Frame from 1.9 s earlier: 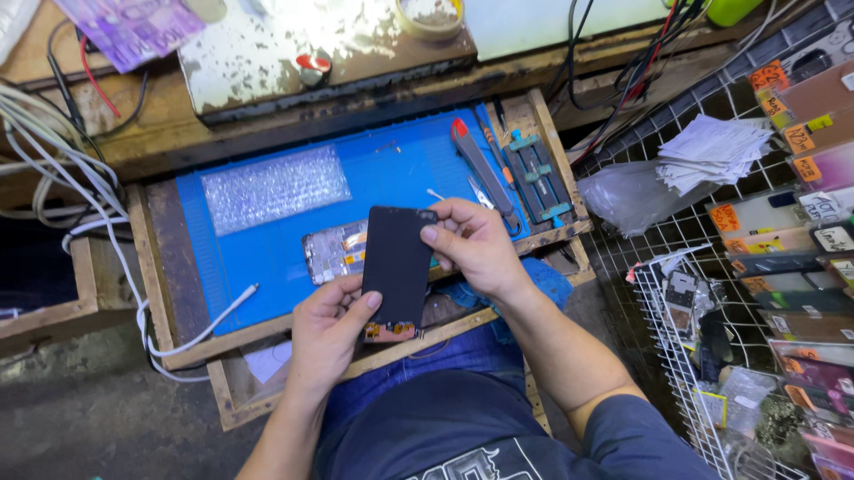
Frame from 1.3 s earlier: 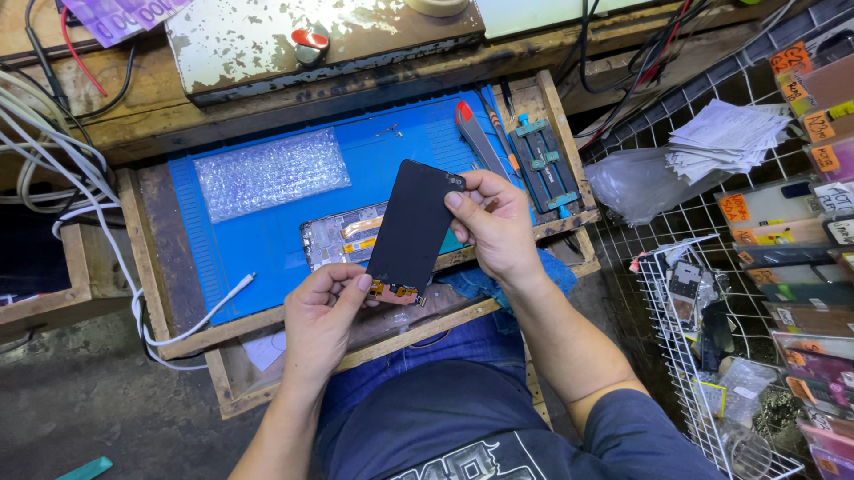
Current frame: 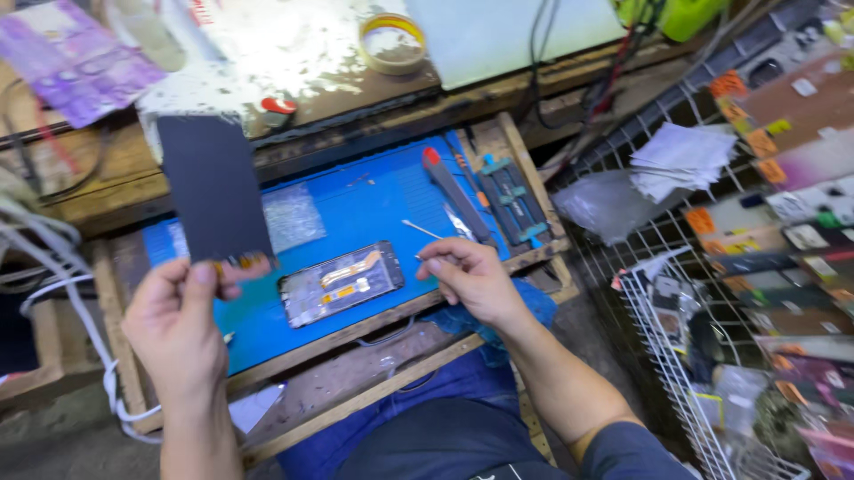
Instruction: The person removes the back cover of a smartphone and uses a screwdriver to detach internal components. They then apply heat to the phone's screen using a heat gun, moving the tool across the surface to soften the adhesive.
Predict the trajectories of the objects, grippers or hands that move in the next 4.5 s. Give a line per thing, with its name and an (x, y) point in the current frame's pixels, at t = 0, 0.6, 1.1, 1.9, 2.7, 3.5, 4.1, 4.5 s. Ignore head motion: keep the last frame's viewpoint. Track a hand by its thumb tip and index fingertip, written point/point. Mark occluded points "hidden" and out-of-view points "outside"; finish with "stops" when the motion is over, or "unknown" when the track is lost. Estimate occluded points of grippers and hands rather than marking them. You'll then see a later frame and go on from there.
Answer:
black phone screen panel: (216, 195) (471, 261) (769, 53) hidden hidden hidden hidden hidden
thin brown-handled pry tool: hidden hidden hidden hidden hidden hidden (432, 234) (452, 261)
left hand: (206, 264)/(208, 256) (331, 310)/(335, 294) (309, 305)/(313, 289) (298, 319)/(300, 301) (291, 327)/(290, 308) (328, 310)/(308, 263) (353, 307)/(332, 253) (379, 292)/(364, 240)
right hand: (430, 263)/(421, 254) (522, 246)/(521, 230) (773, 79)/(772, 98) outside (674, 1)/(671, 8) (420, 245)/(422, 202) (427, 251)/(445, 203) (436, 265)/(449, 252)

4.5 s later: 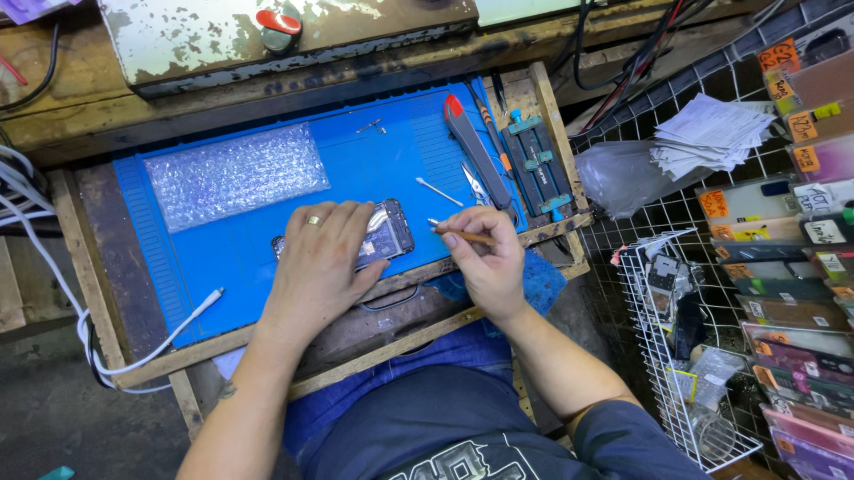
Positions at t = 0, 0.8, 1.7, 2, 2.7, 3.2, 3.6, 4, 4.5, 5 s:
thin brown-handled pry tool: (467, 236) hidden hidden hidden (418, 230) (426, 228) (433, 225) (447, 230) (467, 236) (487, 243)
small black plastic cover strip: (402, 225) (402, 225) (397, 213) (416, 221) (422, 222) (401, 159) stops
left hand: (383, 265)/(369, 205) (379, 263)/(361, 207) (379, 265)/(363, 209) (383, 266)/(369, 208) (381, 269)/(367, 207) (364, 277)/(347, 214) (360, 276)/(343, 217) stops
right hand: (449, 238)/(464, 226) (392, 250)/(394, 236) (394, 257)/(387, 237) (398, 254)/(390, 237) (424, 238)/(425, 223) (409, 201)/(400, 186) (407, 242)/(390, 209) (395, 257)/(386, 210) (405, 250)/(390, 214) (462, 240)/(435, 217)

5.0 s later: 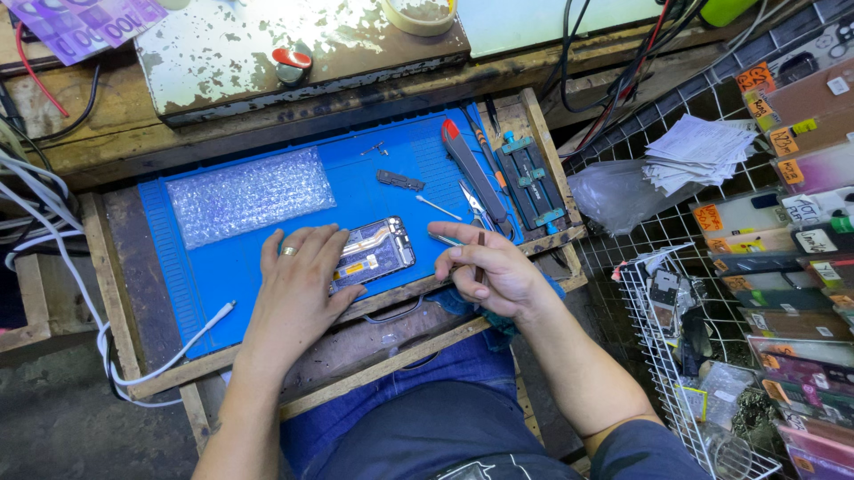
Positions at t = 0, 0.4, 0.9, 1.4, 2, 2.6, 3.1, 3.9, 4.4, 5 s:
thin brown-handled pry tool: (480, 253) (458, 258) hidden hidden hidden (471, 197) (443, 216) (436, 212) stops
left hand: (359, 292)/(345, 231) (373, 284)/(359, 225) (381, 279)/(372, 224) (383, 285)/(374, 228) (378, 275)/(396, 220) (380, 278)/(386, 220) stops
right hand: (457, 250)/(431, 231) (435, 256)/(413, 236) (404, 266)/(392, 227) (426, 246)/(406, 229) (464, 231)/(458, 205) (469, 217)/(468, 191) (446, 207)/(451, 181) (445, 201)/(448, 184) stops

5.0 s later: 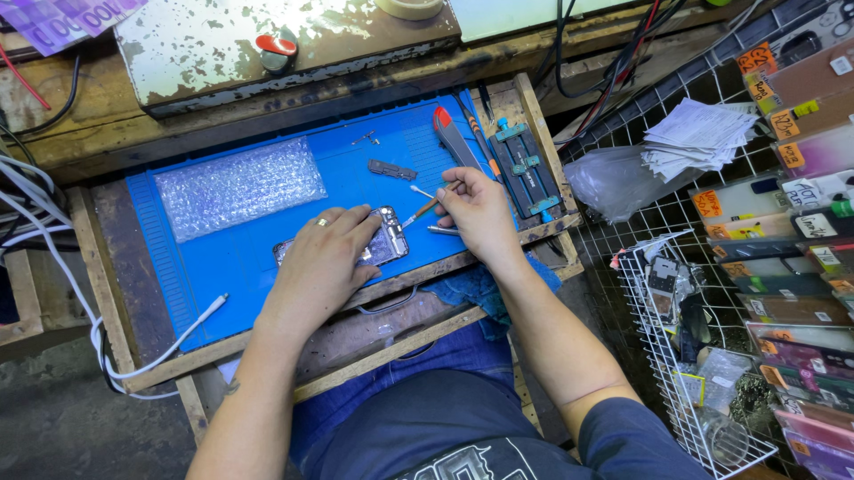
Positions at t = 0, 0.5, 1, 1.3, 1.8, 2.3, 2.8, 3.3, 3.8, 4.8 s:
thin brown-handled pry tool: (427, 207) (427, 207) (427, 208) (426, 214) (421, 221) (421, 220) (422, 222) (417, 235) (416, 251) (408, 249)
right hand: (438, 192)/(439, 179) (442, 190)/(442, 176) (440, 193)/(441, 183) (435, 198)/(432, 198) (435, 224)/(425, 212) (433, 223)/(426, 213) (434, 222)/(426, 213) (426, 243)/(426, 228) (425, 261)/(425, 248) (410, 262)/(414, 252)

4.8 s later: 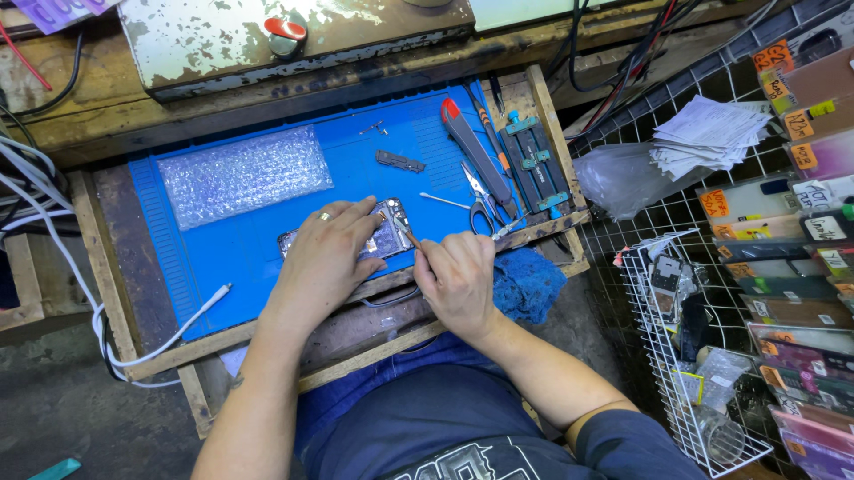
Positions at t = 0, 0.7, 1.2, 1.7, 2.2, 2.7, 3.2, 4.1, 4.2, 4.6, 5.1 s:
thin brown-handled pry tool: (414, 241) (413, 241) (413, 240) (415, 238) (413, 233) (434, 232) (442, 223) (436, 222) stops
left hand: (381, 266)/(378, 216) (379, 268)/(379, 215) (380, 267)/(381, 216) (380, 269)/(381, 216) (388, 255)/(377, 213) (400, 227)/(396, 210) (401, 261)/(392, 206) stops
right hand: (415, 254)/(420, 245) (414, 255)/(418, 245) (415, 257)/(418, 242) (419, 252)/(421, 237) (418, 249)/(421, 234) (445, 246)/(446, 231) (458, 230)/(453, 219) (449, 228)/(441, 218) stops

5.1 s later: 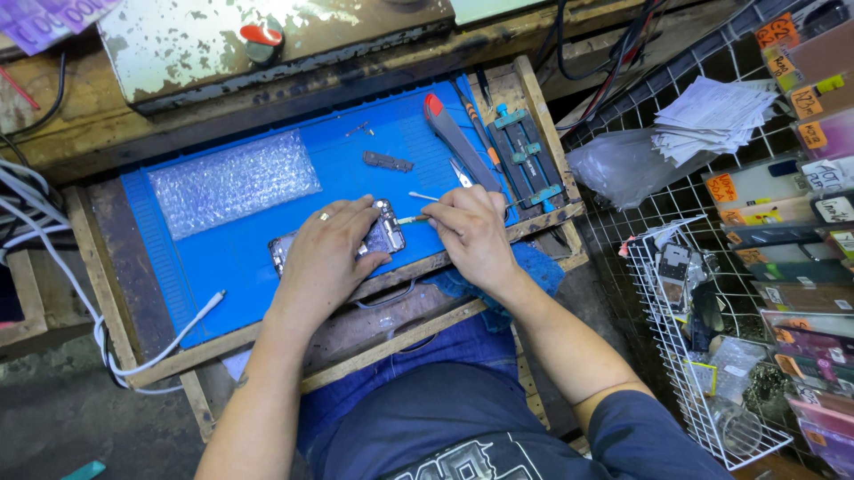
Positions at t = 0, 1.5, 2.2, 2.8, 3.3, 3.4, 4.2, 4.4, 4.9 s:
thin brown-handled pry tool: (419, 217) (419, 217) (406, 220) (402, 211) (370, 178) (380, 177) (429, 218) (439, 220) (446, 222)
small phone circuit board: (388, 220) (388, 220) (390, 214) (387, 214) (366, 181) (368, 182) (360, 179) stops
left hand: (386, 260)/(376, 206) (397, 229)/(378, 206) (397, 231)/(380, 211) (396, 244)/(378, 213) (384, 246)/(372, 213) (377, 250)/(367, 216) (312, 288)/(279, 230) (313, 287)/(275, 228) (313, 290)/(272, 230)
right hand: (432, 223)/(425, 213) (433, 223)/(429, 211) (410, 225)/(410, 217) (404, 218)/(405, 214) (380, 181)/(380, 179) (389, 181)/(385, 177) (427, 227)/(431, 216) (439, 228)/(441, 216) (449, 232)/(445, 217)

